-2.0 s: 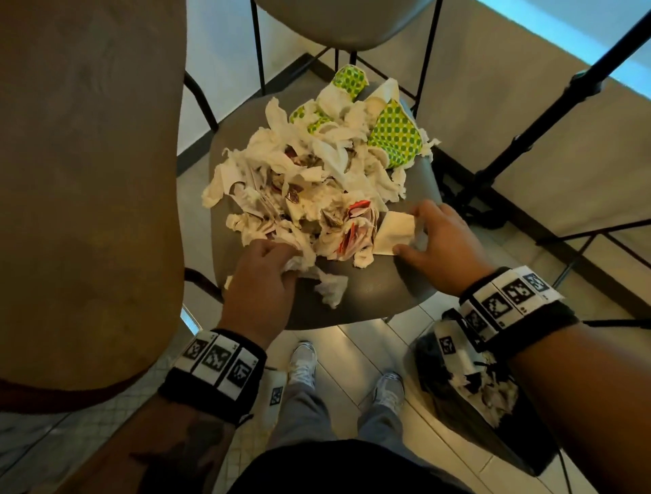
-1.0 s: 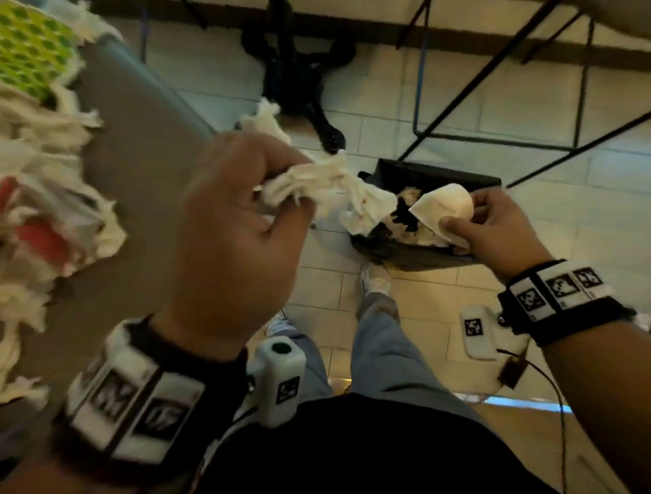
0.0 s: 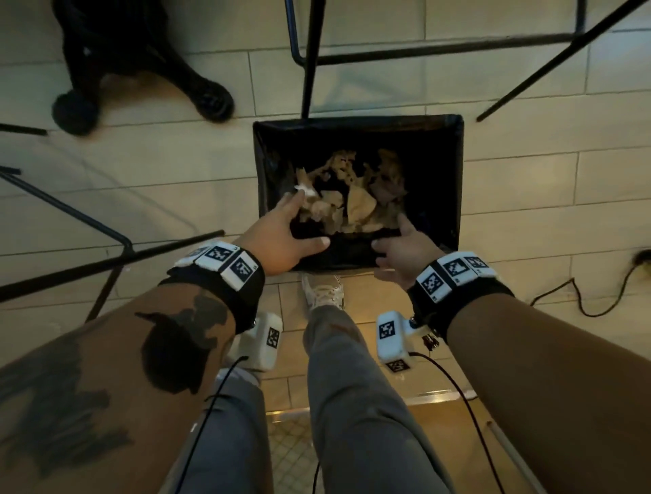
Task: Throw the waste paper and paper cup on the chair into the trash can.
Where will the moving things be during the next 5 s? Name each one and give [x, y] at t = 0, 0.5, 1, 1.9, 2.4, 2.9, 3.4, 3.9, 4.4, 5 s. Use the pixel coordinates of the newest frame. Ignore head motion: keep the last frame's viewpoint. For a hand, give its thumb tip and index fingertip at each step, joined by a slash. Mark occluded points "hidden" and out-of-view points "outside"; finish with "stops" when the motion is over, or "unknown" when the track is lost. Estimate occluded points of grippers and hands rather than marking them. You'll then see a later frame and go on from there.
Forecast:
red wrapper tangled with tissue: hidden hidden hidden hidden hidden hidden hidden [447, 186] [358, 167] hidden
left hand: [326, 239]/[303, 189] outside/[18, 433] unknown
right hand: [371, 245]/[391, 216] [274, 305]/[290, 294] unknown

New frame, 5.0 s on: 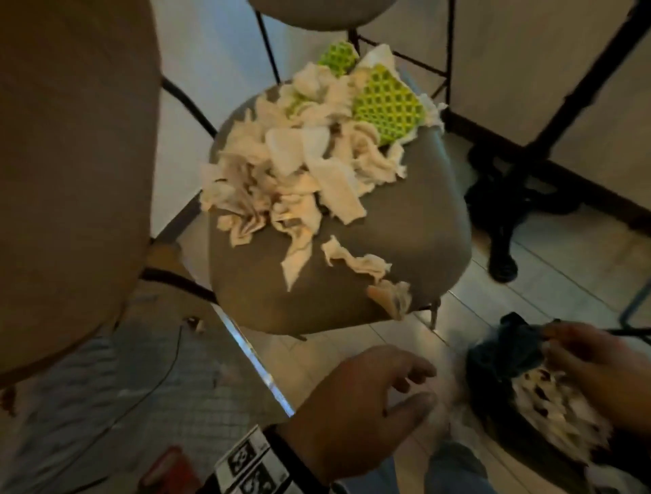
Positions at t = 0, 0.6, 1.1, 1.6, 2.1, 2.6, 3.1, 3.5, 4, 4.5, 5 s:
wide white tissue bunch: [308, 158] [308, 158] [327, 158] [346, 184] [431, 183] outside outside [610, 437] hidden hidden hidden
crumpled printed napkin bunch: hidden hidden [311, 211] [296, 215] [283, 168] outside [650, 411] [587, 413] hidden hidden hidden
left hand: [437, 395]/[440, 369] [319, 265]/[279, 193] [321, 247]/[313, 198] [314, 258]/[307, 249] [305, 247]/[288, 228] outside [634, 454]/[642, 448] [581, 433]/[581, 391] [559, 399]/[555, 384] [374, 258]/[371, 217] [362, 182]/[330, 125]
right hand: [549, 352]/[543, 345] [338, 293]/[324, 247] [334, 185]/[345, 149] [353, 206]/[356, 199] [469, 187]/[465, 187] outside outside [631, 439]/[638, 449] [612, 482]/[608, 478] [470, 205]/[471, 178] [355, 116]/[390, 85]

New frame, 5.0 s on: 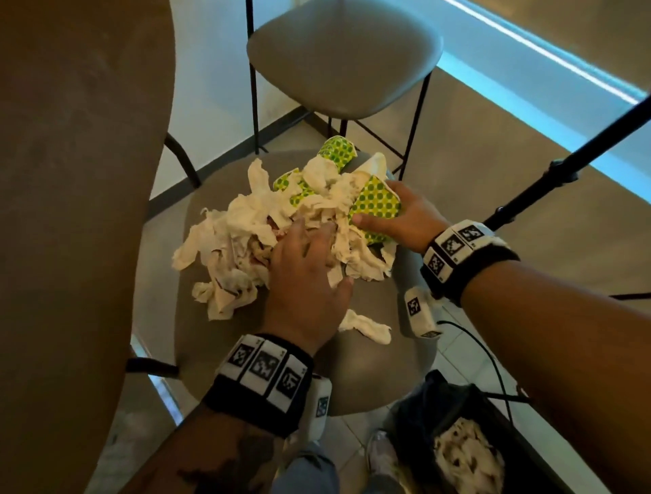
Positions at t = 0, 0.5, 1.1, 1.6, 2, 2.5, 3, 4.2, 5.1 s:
large green dotted paper cup: [374, 207] [381, 226] [418, 239] [551, 340] outside [478, 439] stops
crumpled brown paper ball: [315, 259] [320, 268] [323, 280] [544, 363] [569, 470] [504, 452] hidden hidden hidden
white paper slip with tissue: [226, 283] [226, 283] [226, 283] [226, 283] [226, 283] [226, 283] [226, 283] [237, 266] [242, 286]
tangled white and brown tissue bunch: hidden hidden [349, 258] [349, 258] [349, 258] [349, 258] [349, 258] [341, 268] [341, 279]
left hand: [353, 280]/[331, 223] [337, 287]/[320, 250] [337, 299]/[324, 260] [544, 382]/[561, 351] [574, 493]/[576, 465] [516, 484]/[490, 423] [513, 440]/[507, 415] [265, 282]/[250, 271] [280, 309]/[251, 323]
right hand: [352, 217]/[378, 186] [382, 234]/[383, 221] [424, 255]/[421, 234] [603, 376]/[602, 341] outside outside [511, 438]/[506, 433] [344, 307]/[341, 304] [350, 288]/[338, 271]

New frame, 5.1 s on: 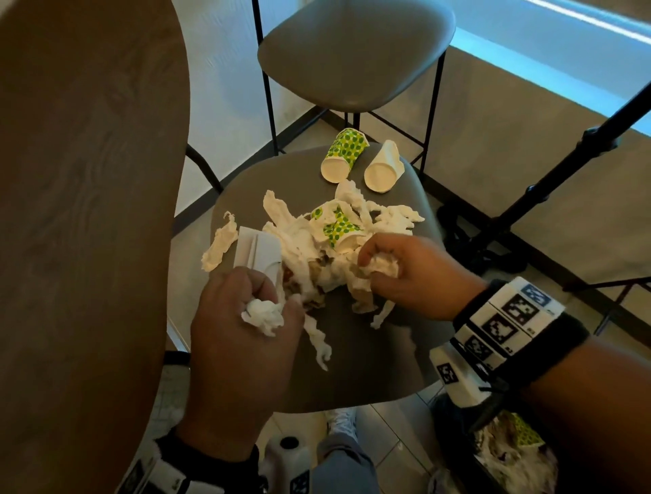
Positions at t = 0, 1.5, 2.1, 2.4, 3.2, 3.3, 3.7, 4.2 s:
white paper slip with tissue: [259, 280] hidden [614, 474] [564, 466] hidden hidden hidden hidden
tangled white and brown tissue bunch: [358, 270] hidden outside outside hidden hidden hidden hidden
small twisted white tissue: hidden hidden hidden hidden [320, 346] [320, 346] [320, 346] [290, 331]
ragged white tissue: [395, 219] [395, 219] [395, 219] [395, 219] [395, 219] [395, 219] [395, 219] [395, 253]

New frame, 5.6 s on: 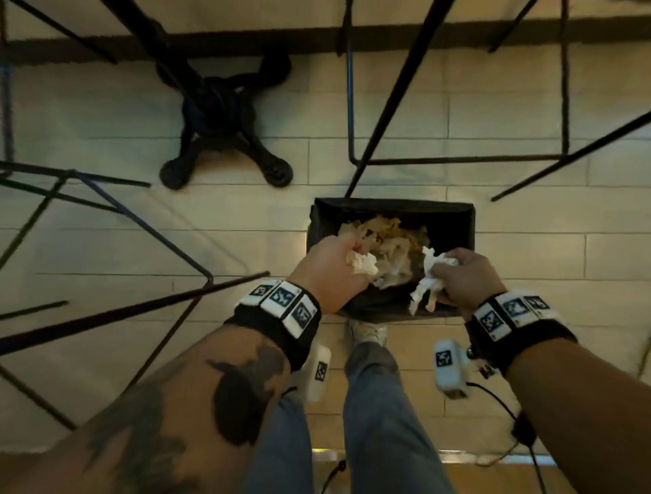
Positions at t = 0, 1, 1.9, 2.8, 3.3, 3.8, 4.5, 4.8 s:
white paper cup: outside outside outside outside outside [438, 269] [411, 249] [411, 249]
crumpled red and brown wrapper: outside outside outside outside outside [339, 288] [374, 256] [374, 256]
left hand: [371, 276]/[365, 254] outside outside unknown
right hand: [431, 271]/[435, 267] [163, 248]/[156, 243] outside unknown

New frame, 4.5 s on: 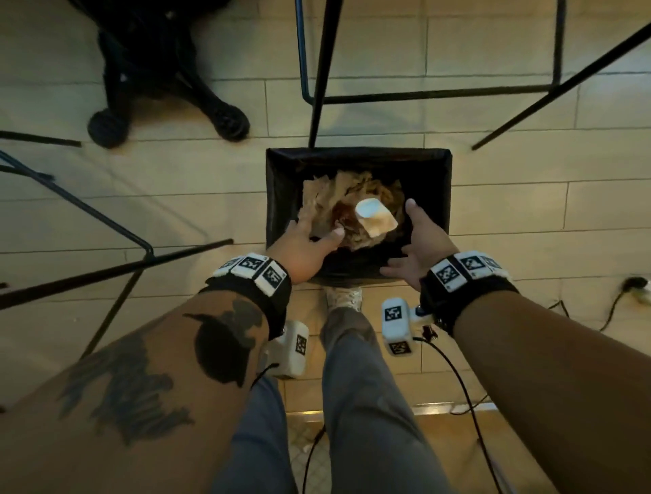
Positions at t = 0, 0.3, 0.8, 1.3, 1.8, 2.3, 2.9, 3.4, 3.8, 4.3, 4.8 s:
long white tissue strips: hidden hidden hidden hidden outside hidden hidden [361, 221] [343, 214] hidden hidden
white tissue scraps: hidden hidden hidden hidden hidden outside [77, 59] [404, 252] [372, 228] hidden hidden
left hand: [345, 228]/[313, 200] [288, 256]/[273, 228] unknown
right hand: [404, 203]/[404, 219] [381, 266]/[383, 272] outside unknown

